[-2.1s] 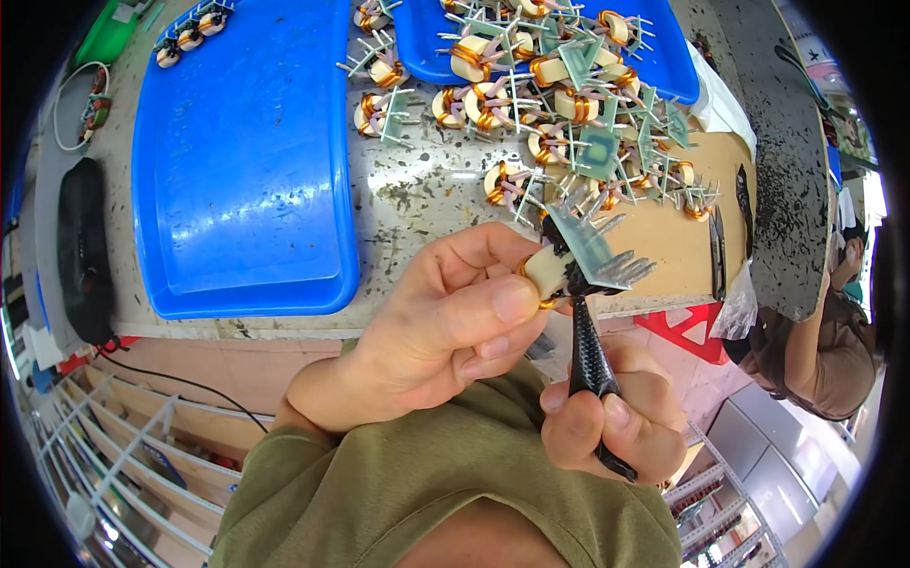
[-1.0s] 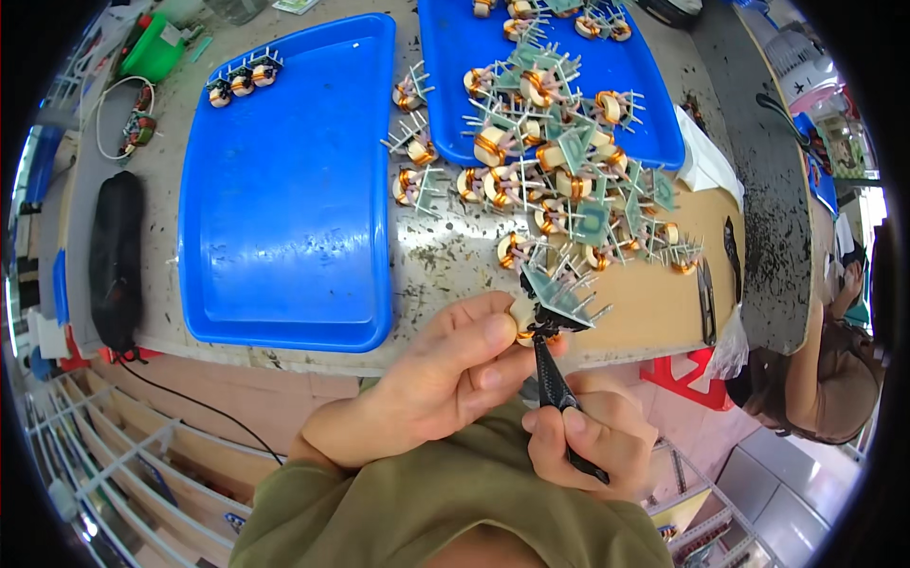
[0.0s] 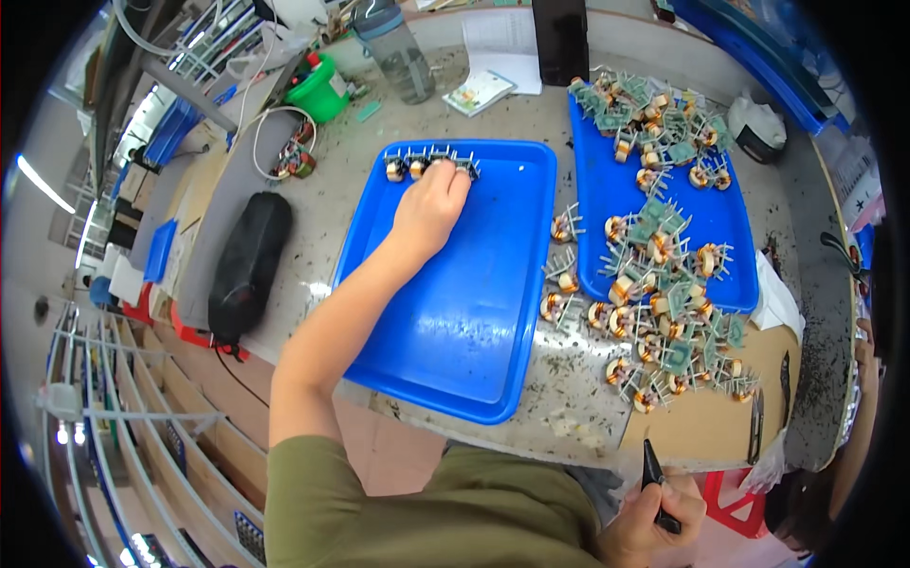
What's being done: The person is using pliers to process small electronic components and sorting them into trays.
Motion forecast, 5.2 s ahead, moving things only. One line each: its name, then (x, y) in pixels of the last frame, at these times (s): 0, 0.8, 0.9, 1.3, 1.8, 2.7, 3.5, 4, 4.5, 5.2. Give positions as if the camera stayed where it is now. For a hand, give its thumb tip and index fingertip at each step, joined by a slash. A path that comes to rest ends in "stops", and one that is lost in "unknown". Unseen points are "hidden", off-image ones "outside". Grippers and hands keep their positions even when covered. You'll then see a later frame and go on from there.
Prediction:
black cone-shaped applicator tool: (655, 480) (684, 485) (694, 482) (710, 453) (697, 457) (699, 451) (696, 455) (691, 471) (641, 478) (638, 479)
copper coil component on green board: (563, 274) (563, 274) (563, 274) (563, 274) (573, 286) (578, 354) (583, 302) (637, 415) (621, 414) (617, 421)
left hand: (460, 189)/(460, 184) (562, 240)/(562, 210) (558, 245)/(555, 220) (554, 226)/(557, 194) (559, 295)/(570, 269) (567, 370)/(594, 339) (579, 287)/(601, 265) (612, 422)/(639, 400) (614, 446)/(598, 407) (612, 464)/(590, 409)
right hand: (662, 490)/(675, 493) (718, 533)/(739, 463) (726, 524)/(752, 455) (701, 462)/(760, 442) (690, 464)/(749, 445) (691, 461)/(724, 437) (687, 463)/(729, 438) (671, 492)/(704, 472) (593, 493)/(653, 490) (596, 487)/(639, 491)

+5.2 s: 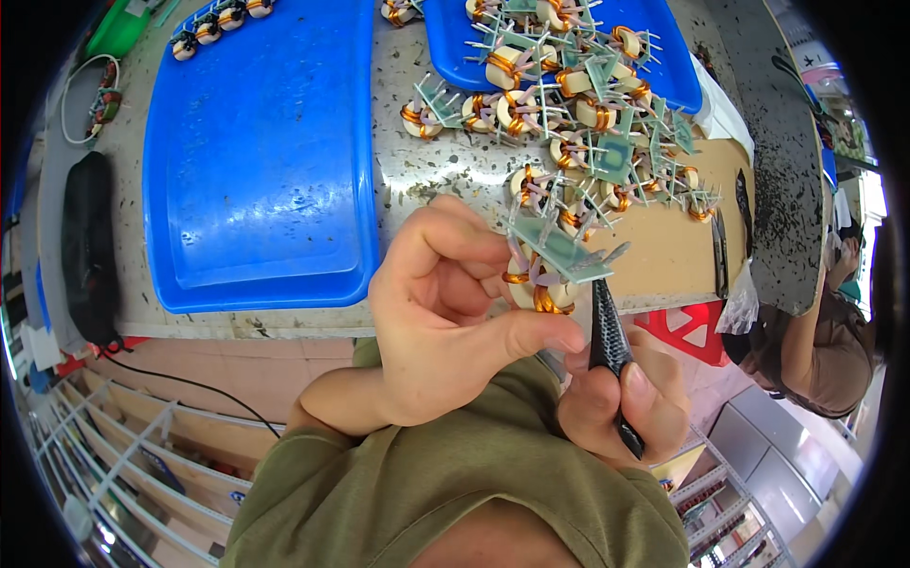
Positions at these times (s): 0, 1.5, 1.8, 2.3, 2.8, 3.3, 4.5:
black cone-shaped applicator tool: (610, 355) (616, 365) (610, 369) (611, 370) (608, 376) (616, 379) (623, 379)
copper coil component on green board: (549, 267) (571, 278) (577, 277) (589, 289) (598, 290) (590, 295) (588, 294)
left hand: (560, 338)/(495, 255) (558, 361)/(519, 265) (557, 335)/(516, 252) (565, 305)/(556, 282) (577, 311)/(567, 290) (560, 322)/(559, 286) (555, 322)/(553, 284)
right hand: (544, 377)/(619, 378) (558, 397)/(638, 394) (546, 399)/(625, 398) (552, 406)/(640, 401) (552, 412)/(634, 410) (552, 418)/(638, 411) (566, 404)/(641, 410)

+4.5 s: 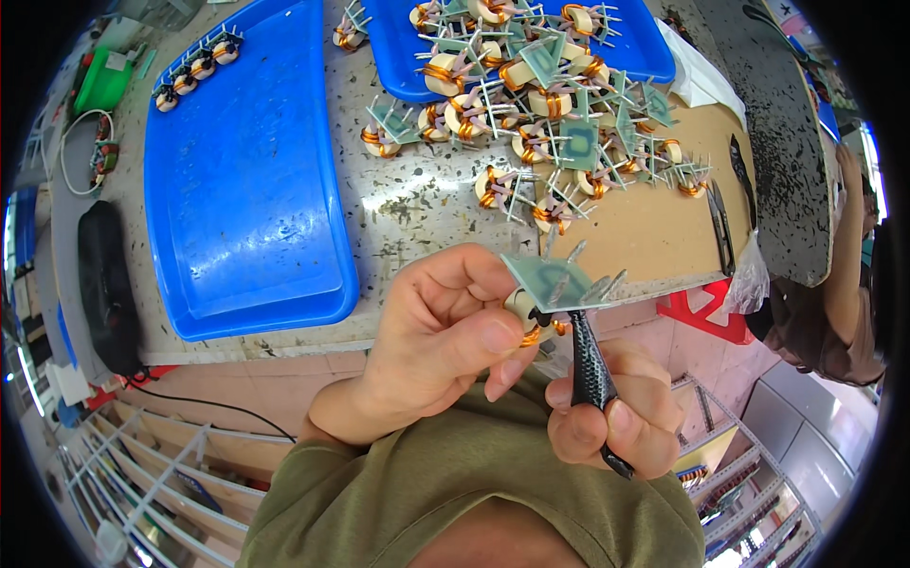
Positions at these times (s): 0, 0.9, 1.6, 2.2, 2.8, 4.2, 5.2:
black cone-shaped applicator tool: (591, 381) (594, 384) (596, 387) (600, 388) (604, 391) (692, 276) (593, 363)
copper coil component on green board: (545, 294) (546, 299) (548, 301) (545, 308) (535, 309) (557, 282) (532, 274)
left hand: (509, 326)/(511, 286) (510, 332)/(511, 285) (508, 331)/(512, 289) (513, 346)/(503, 300) (487, 342)/(497, 294) (551, 339)/(512, 255) (525, 311)/(472, 275)
right hand: (534, 407)/(610, 414) (534, 417)/(606, 421) (542, 417)/(610, 422) (550, 408)/(618, 419) (561, 411)/(627, 422) (774, 389)/(718, 281) (532, 402)/(618, 397)

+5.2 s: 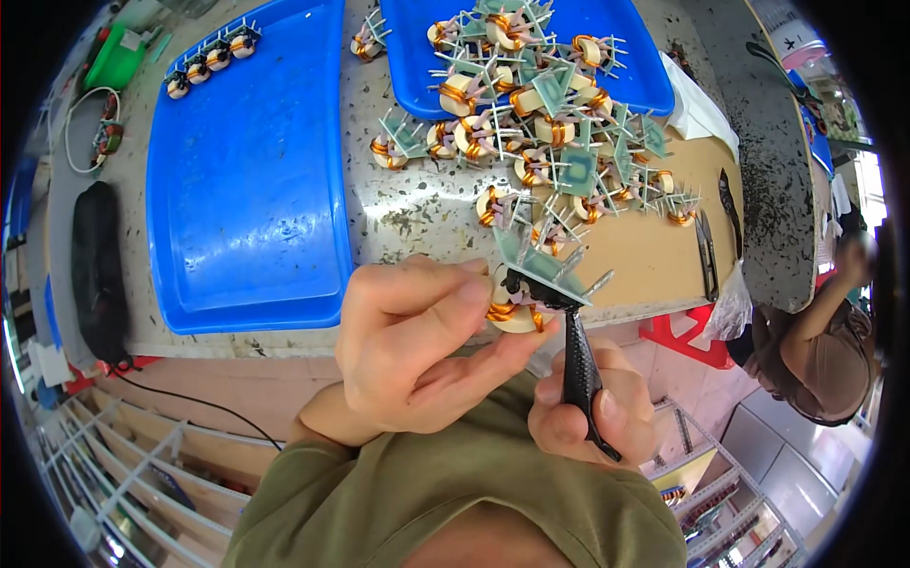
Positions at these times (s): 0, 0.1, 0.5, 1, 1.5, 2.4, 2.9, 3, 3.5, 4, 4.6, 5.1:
black cone-shaped applicator tool: (582, 376) (587, 377) (592, 380) (582, 383) (590, 379) (594, 381) (589, 387) (600, 384) (580, 386) (581, 376) (585, 383) (580, 390)
copper coil component on green board: (529, 291) (529, 293) (529, 293) (533, 297) (543, 297) (539, 297) (539, 301) (541, 303) (536, 302) (552, 297) (562, 307) (563, 313)
left hand: (518, 325)/(476, 288) (522, 330)/(475, 295) (521, 334)/(474, 292) (526, 343)/(485, 287) (540, 366)/(506, 276) (533, 366)/(488, 278) (531, 369)/(485, 283) (533, 373)/(488, 286) (531, 377)/(479, 283) (528, 330)/(530, 280) (533, 332)/(551, 288) (533, 335)/(553, 293)
right hand: (522, 412)/(605, 407) (526, 413)/(606, 407) (536, 414)/(614, 404) (531, 421)/(608, 409) (536, 417)/(611, 409) (545, 399)/(612, 408) (547, 403)/(615, 409) (558, 403)/(623, 409) (546, 403)/(610, 412) (528, 405)/(609, 412) (532, 409)/(604, 414) (534, 420)/(607, 425)

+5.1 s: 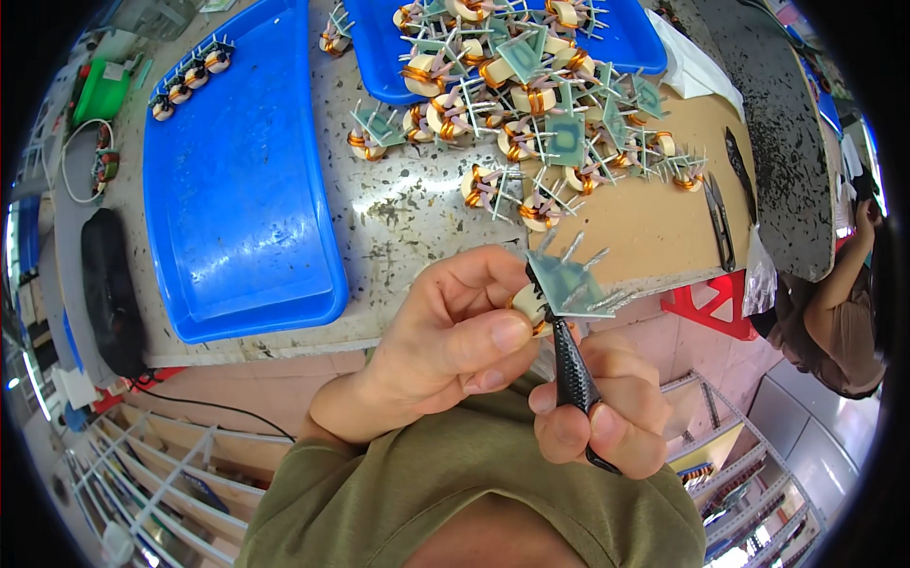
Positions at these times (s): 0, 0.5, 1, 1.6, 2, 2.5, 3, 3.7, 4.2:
black cone-shaped applicator tool: (574, 381) (580, 379) (589, 377) (594, 371) (588, 375) (585, 378) (596, 375) (598, 378) (607, 381)
left hand: (511, 324)/(544, 274) (504, 326)/(540, 273) (500, 325)/(537, 254) (521, 333)/(522, 287) (527, 347)/(513, 282) (526, 339)/(515, 286) (517, 323)/(531, 296) (500, 337)/(533, 278) (499, 341)/(534, 275)
right hand: (528, 413)/(602, 419) (525, 405)/(597, 416) (543, 398)/(608, 412) (548, 395)/(617, 411) (541, 397)/(603, 413) (543, 398)/(602, 416) (550, 401)/(609, 417) (561, 401)/(618, 416) (567, 402)/(629, 416)

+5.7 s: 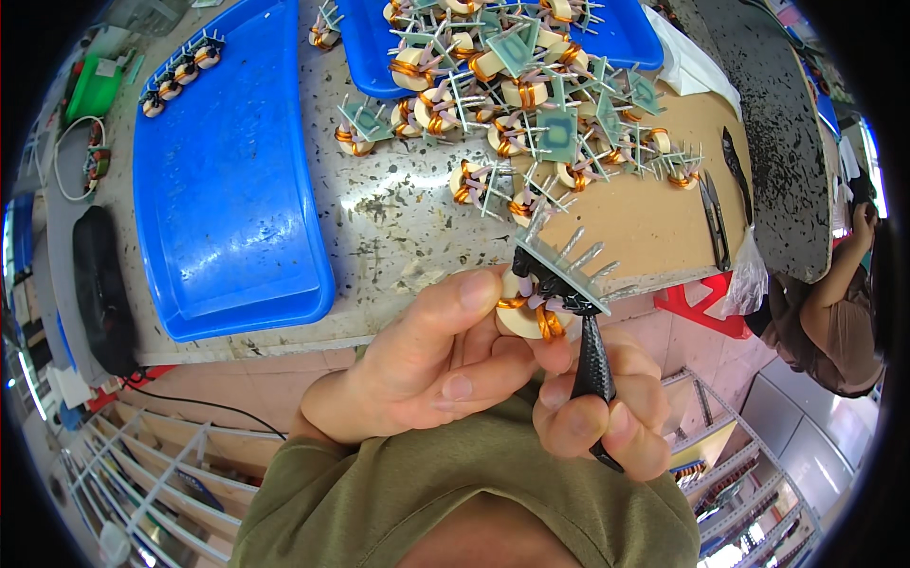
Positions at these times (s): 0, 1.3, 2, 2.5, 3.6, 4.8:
black cone-shaped applicator tool: (593, 378) (562, 365) (567, 358) (565, 357) (555, 363) (575, 373)
copper coil component on green board: (546, 293) (523, 250) (528, 258) (522, 257) (529, 254) (515, 240)
left hand: (464, 249)/(558, 315) (471, 277)/(523, 249) (492, 297)/(503, 245) (462, 293)/(516, 241) (463, 270)/(545, 273) (488, 292)/(488, 270)
right hand: (554, 400)/(623, 417) (511, 404)/(596, 390) (518, 392)/(602, 384) (519, 390)/(592, 389) (522, 393)/(583, 395) (531, 430)/(607, 402)

